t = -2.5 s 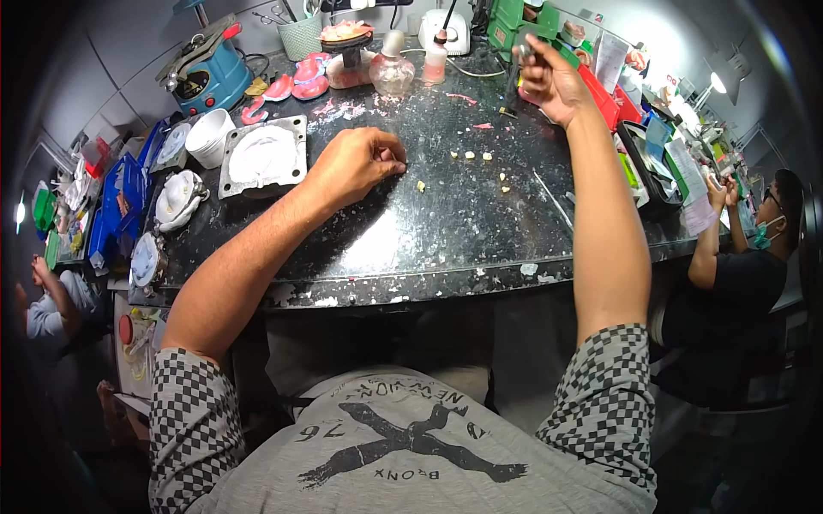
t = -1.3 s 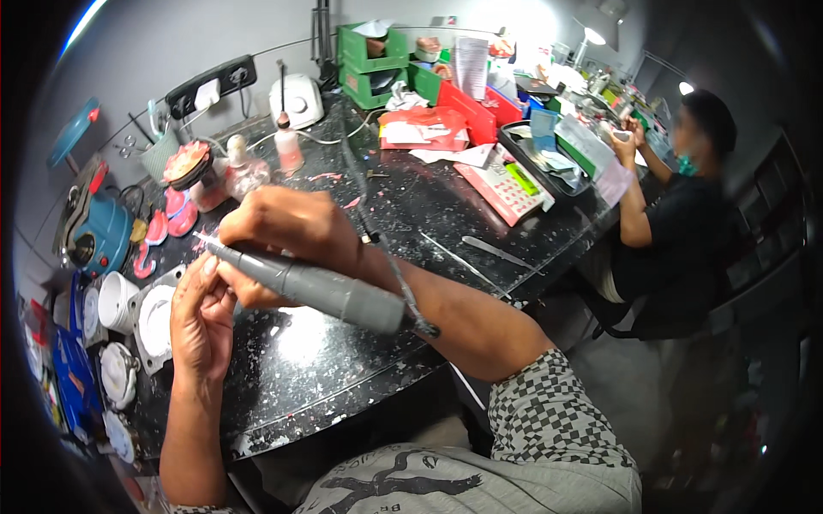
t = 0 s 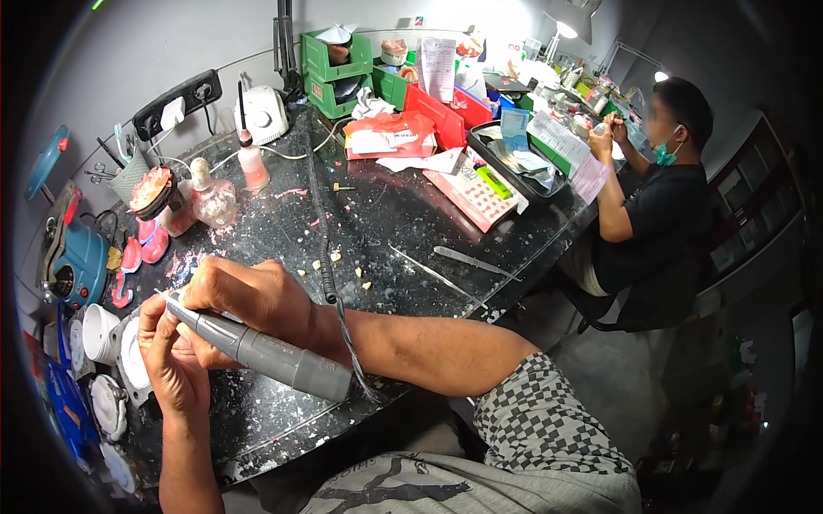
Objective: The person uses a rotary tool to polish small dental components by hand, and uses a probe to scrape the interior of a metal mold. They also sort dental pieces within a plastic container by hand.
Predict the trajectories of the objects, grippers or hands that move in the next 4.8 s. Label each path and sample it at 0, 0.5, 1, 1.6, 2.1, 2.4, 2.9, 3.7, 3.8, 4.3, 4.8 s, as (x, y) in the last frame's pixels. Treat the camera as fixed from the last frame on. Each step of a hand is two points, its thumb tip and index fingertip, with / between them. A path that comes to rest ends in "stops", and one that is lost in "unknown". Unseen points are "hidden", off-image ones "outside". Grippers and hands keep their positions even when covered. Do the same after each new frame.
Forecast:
gray rotary handpiece: (264, 352) (274, 341) (257, 342) (246, 345) (244, 345) (246, 344) (253, 342) (252, 339) (252, 339) (254, 332) (255, 331)
left hand: (165, 316)/(165, 298) (169, 310)/(173, 286) (172, 309)/(176, 287) (167, 312)/(177, 284) (164, 314)/(173, 290) stops
right hand: (191, 342)/(191, 300) (200, 334)/(196, 297) (213, 332)/(205, 290) (206, 331)/(198, 293) (205, 329)/(199, 296) (209, 328)/(198, 294) (207, 332)/(202, 293) (210, 322)/(203, 291) stops

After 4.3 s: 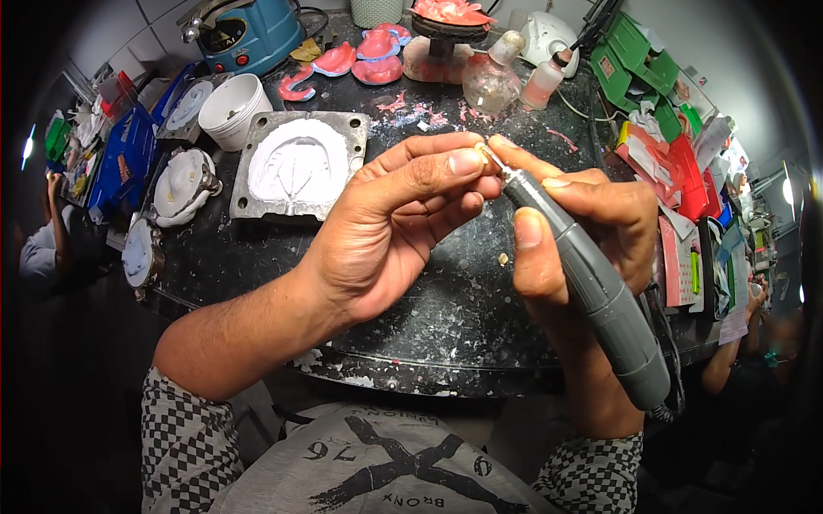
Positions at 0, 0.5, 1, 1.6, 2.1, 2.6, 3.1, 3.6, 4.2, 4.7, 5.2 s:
gray rotary handpiece: (592, 285) (592, 285) (624, 280) (662, 191) (661, 188) (647, 185) (638, 190) (627, 180) (611, 253) (541, 311) (539, 313)
small ivory denture tooth: (482, 149) (481, 150) (488, 152) (531, 214) (524, 213) (524, 213) (524, 213) (524, 213) hidden hidden hidden
small ivory denture tooth: (503, 258) (503, 258) (503, 258) (503, 258) (503, 258) (503, 258) (503, 258) hidden hidden (441, 187) (438, 185)
left hand: (442, 156)/(470, 139) (444, 158)/(468, 140) (447, 158)/(466, 143) (517, 211)/(526, 197) (245, 174)/(309, 69) (100, 191)/(110, 156) (135, 175)/(144, 143) (518, 261)/(518, 241) (458, 187)/(460, 186) (435, 187)/(448, 172) (426, 190)/(439, 174)
right hand: (501, 216)/(556, 182) (501, 211)/(554, 179) (551, 191)/(589, 166) (647, 111)/(665, 130) (645, 118)/(660, 132) (607, 110)/(625, 122) (588, 114)/(616, 123) (594, 115)/(622, 115) (566, 156)/(602, 158) (470, 240)/(524, 220) (467, 238)/(514, 218)

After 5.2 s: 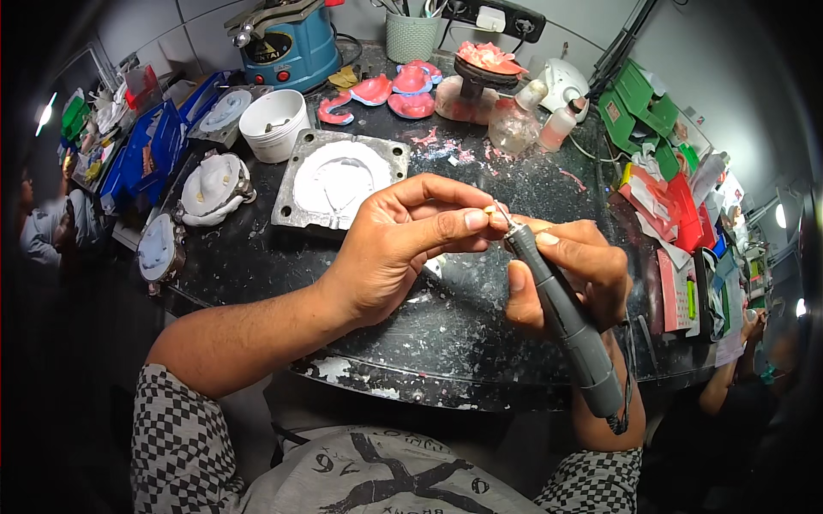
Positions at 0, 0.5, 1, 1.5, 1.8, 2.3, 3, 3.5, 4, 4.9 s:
left hand: (473, 215)/(482, 203) (478, 222)/(491, 204) (469, 217)/(481, 201) (462, 212)/(474, 198) (459, 209)/(468, 194) (456, 212)/(470, 198) (453, 213)/(466, 201) stops
right hand: (503, 258)/(551, 239) (505, 263)/(551, 243) (497, 264)/(543, 240) (499, 258)/(540, 235) (498, 259)/(538, 233) (493, 256)/(532, 233) (491, 255)/(532, 233) (489, 254)/(527, 236) (501, 251)/(533, 233) (503, 250)/(534, 233)

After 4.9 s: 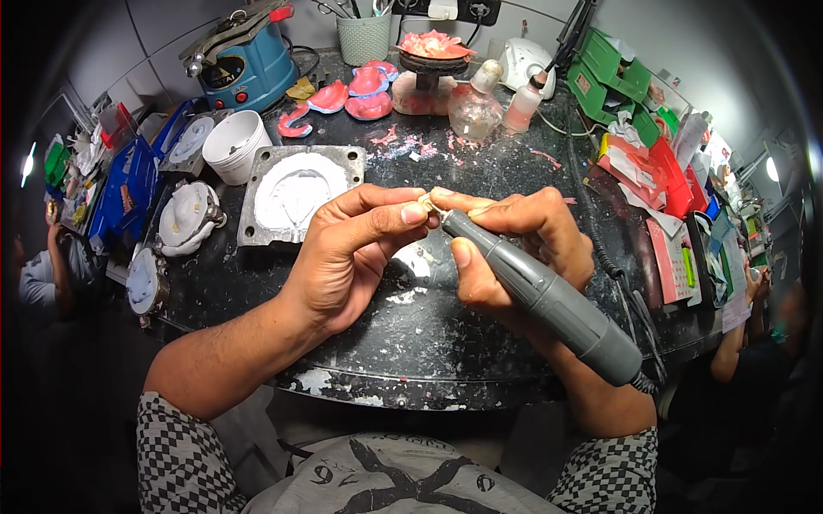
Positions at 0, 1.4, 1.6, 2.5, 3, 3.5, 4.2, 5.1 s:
gray rotary handpiece: (541, 293) (545, 291) (543, 289) (544, 290) (545, 289) (571, 280) (615, 155) (562, 154)
small ivory denture tooth: (426, 202) (427, 202) (426, 201) (427, 201) (429, 198) (430, 199) hidden (518, 262)
left hand: (399, 210)/(414, 197) (402, 212)/(413, 198) (402, 211)/(414, 197) (402, 210)/(415, 196) (401, 208)/(413, 194) (409, 206)/(424, 188) (498, 276)/(505, 267) outside
right hand: (462, 242)/(490, 220) (451, 243)/(480, 216) (450, 241)/(478, 217) (460, 238)/(483, 215) (454, 240)/(482, 215) (497, 210)/(537, 187) (584, 131)/(594, 129) (561, 179)/(584, 186)

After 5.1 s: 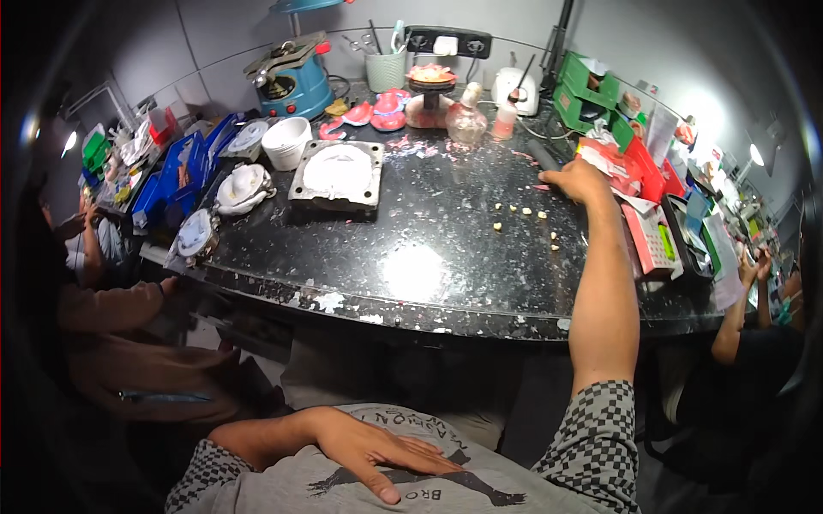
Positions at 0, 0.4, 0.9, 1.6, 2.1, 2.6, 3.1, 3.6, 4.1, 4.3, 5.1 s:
square metal mold with white plaster: (338, 173) (338, 173) (338, 173) (338, 173) (338, 173) (340, 169) (330, 254) (329, 251) (334, 247) stops
thin metal probe: hidden hidden hidden hidden hidden (595, 256) (565, 256) (524, 257) (464, 259) (394, 236) (383, 240)
left hand: (394, 497)/(454, 472) (341, 512)/(393, 488) (330, 486)/(374, 483) (437, 440)/(424, 433) (420, 433)/(416, 438) (314, 227)/(329, 134) (308, 296)/(328, 188) (308, 290)/(327, 180) stops
right hand: (544, 178)/(568, 186) (556, 175)/(579, 185) (583, 132)/(596, 151) (582, 116)/(584, 144) (565, 120)/(569, 123) (604, 147)/(613, 126) (624, 297)/(640, 277) (635, 304)/(639, 300) (440, 256)/(451, 242) (369, 240)/(370, 225) (352, 243)/(339, 226)

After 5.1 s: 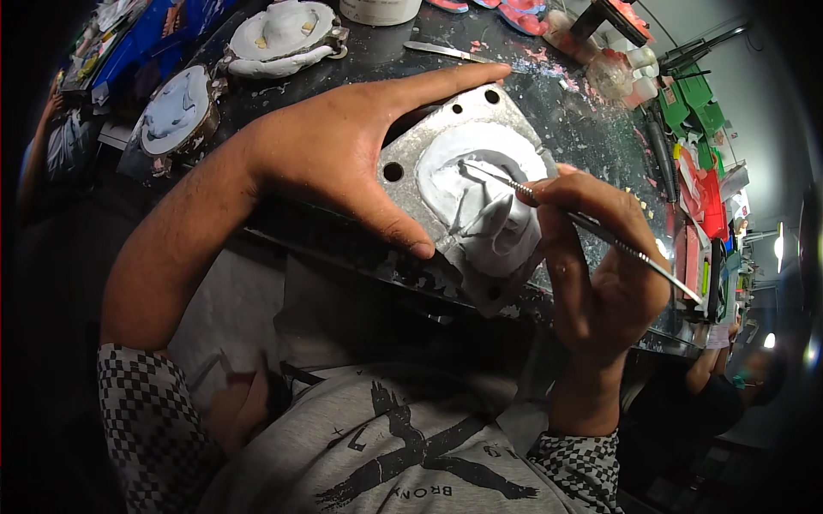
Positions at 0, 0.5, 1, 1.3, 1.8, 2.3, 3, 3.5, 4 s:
thin metal probe: (581, 221) (586, 198) (579, 181) (580, 183) (607, 202) (588, 191) (586, 205) (586, 204) (582, 158)
right hand: (550, 215)/(555, 188) (561, 199)/(561, 178) (572, 187)/(564, 163) (575, 191)/(568, 164) (607, 206)/(600, 184) (561, 193)/(562, 174) (563, 204)/(563, 184) (555, 199)/(558, 184) (571, 151)/(562, 155)

